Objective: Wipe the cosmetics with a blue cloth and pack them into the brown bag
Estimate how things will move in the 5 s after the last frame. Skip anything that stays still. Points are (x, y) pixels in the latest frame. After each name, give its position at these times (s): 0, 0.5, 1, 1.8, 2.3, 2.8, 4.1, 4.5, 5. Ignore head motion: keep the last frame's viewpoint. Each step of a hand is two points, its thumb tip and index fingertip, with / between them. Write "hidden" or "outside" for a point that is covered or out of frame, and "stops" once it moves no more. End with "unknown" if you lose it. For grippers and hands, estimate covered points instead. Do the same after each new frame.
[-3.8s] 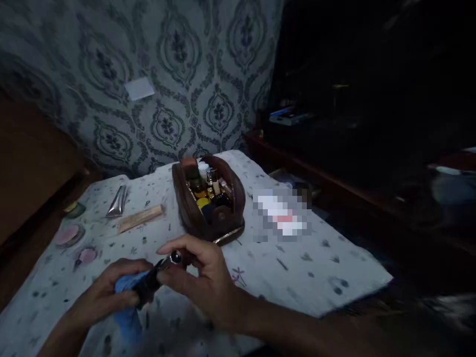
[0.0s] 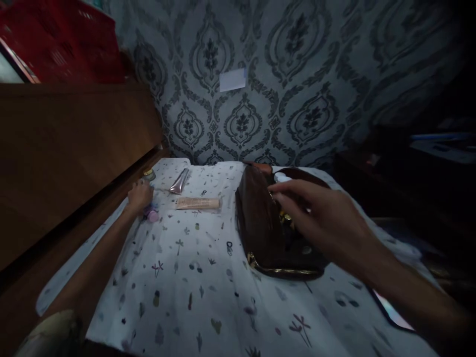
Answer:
blue cloth: hidden hidden hidden (209, 264) (192, 245) (200, 253) (205, 256) (196, 251) (192, 250)

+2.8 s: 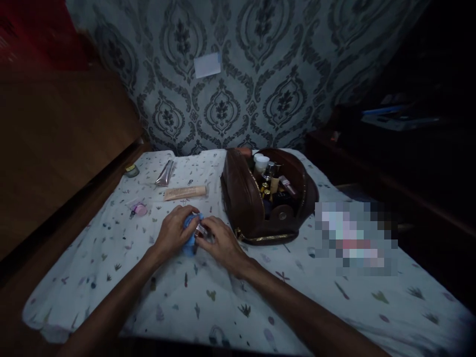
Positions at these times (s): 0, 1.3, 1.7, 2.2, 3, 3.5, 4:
blue cloth: (190, 234) (195, 235) (187, 232) (182, 232) (190, 226) (178, 231) (178, 238)
round pink powder compact: (199, 228) (199, 224) (197, 225) (198, 226) (196, 220) (190, 226) (191, 227)
left hand: (196, 216)/(197, 216) (197, 236)/(203, 224) (187, 225)/(192, 209) (191, 236)/(188, 207) (193, 235)/(196, 218) (189, 227)/(185, 211) (186, 220)/(187, 214)
right hand: (197, 237)/(198, 234) (202, 226)/(204, 220) (200, 230)/(205, 222) (206, 218)/(200, 222) (207, 224)/(207, 223) (192, 237)/(190, 227) (196, 232)/(195, 226)

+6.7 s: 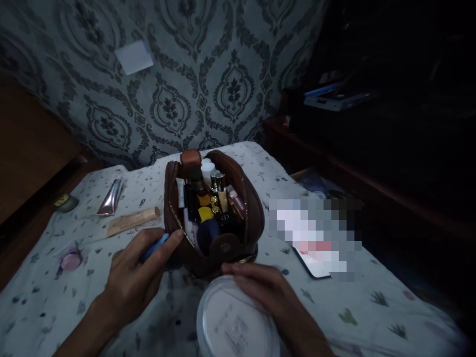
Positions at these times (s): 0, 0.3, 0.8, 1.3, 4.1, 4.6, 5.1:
blue cloth: (155, 247) (156, 247) (153, 249) (152, 250) hidden (122, 296) (88, 311)
round pink powder compact: (237, 322) (254, 242) (194, 221) (199, 227) (206, 236) stops
pink and white tube with pink cap: (70, 259) (70, 259) (70, 259) (70, 259) hidden (153, 245) (149, 252)
right hand: (239, 308)/(223, 275) (236, 264)/(251, 199) (191, 231)/(192, 219) (194, 238)/(199, 225) (150, 322)/(130, 320) (132, 270)/(130, 268) (121, 272)/(131, 268)

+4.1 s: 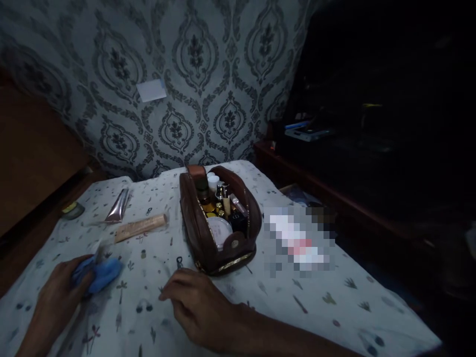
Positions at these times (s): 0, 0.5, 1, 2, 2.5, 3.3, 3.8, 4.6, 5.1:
blue cloth: hidden (145, 288) (113, 302) (129, 287) (101, 266) (122, 281) (110, 273) (130, 264) (131, 291)
pink and white tube with pink cap: hidden (155, 255) (154, 264) (143, 287) (131, 286) (140, 278) (128, 296) (144, 276) (149, 273)
right hand: (174, 305)/(157, 304) (155, 263)/(148, 265) (145, 264)/(149, 265) (134, 309)/(144, 282) (134, 302)/(137, 285) (145, 285)/(147, 265) (128, 313)/(130, 303) (136, 299)/(143, 269) (157, 273)/(156, 269)

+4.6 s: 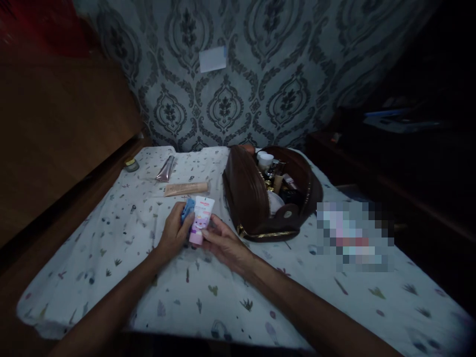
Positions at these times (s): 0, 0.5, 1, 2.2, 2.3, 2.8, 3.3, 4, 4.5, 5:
blue cloth: (187, 209) (186, 229) (182, 235) (192, 244) (192, 245) (189, 242) (191, 236) (207, 219) (254, 183) hidden
pink and white tube with pink cap: (200, 220) (203, 221) (199, 220) (202, 231) (201, 230) (199, 229) (208, 231) (232, 225) (374, 159) (335, 154)
left hand: (190, 212)/(191, 210) (188, 224)/(186, 212) (186, 212)/(185, 209) (206, 222)/(197, 221) (206, 223)/(197, 221) (201, 225)/(195, 220) (205, 224)/(203, 217) (227, 222)/(215, 203) (246, 193)/(260, 186) unknown
right hand: (201, 231)/(198, 216) (218, 217)/(207, 219) (210, 228)/(207, 221) (194, 241)/(199, 226) (195, 242)/(199, 227) (197, 241)/(198, 225) (197, 247)/(201, 216) (229, 242)/(236, 222) (357, 157)/(362, 149) (328, 152)/(328, 149)

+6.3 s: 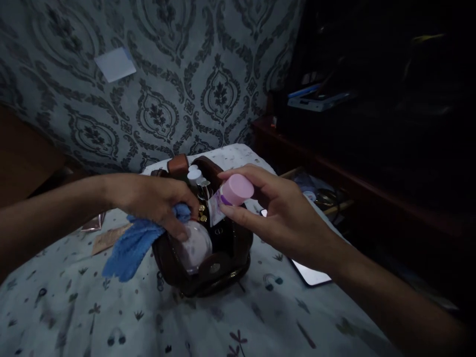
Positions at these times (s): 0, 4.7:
blue cloth: (135, 245) (144, 214)
pink and white tube with pink cap: (229, 196) (198, 192)
left hand: (186, 234)/(189, 223) (185, 200)/(187, 188)
right hand: (222, 203)/(216, 186) (194, 195)/(205, 180)

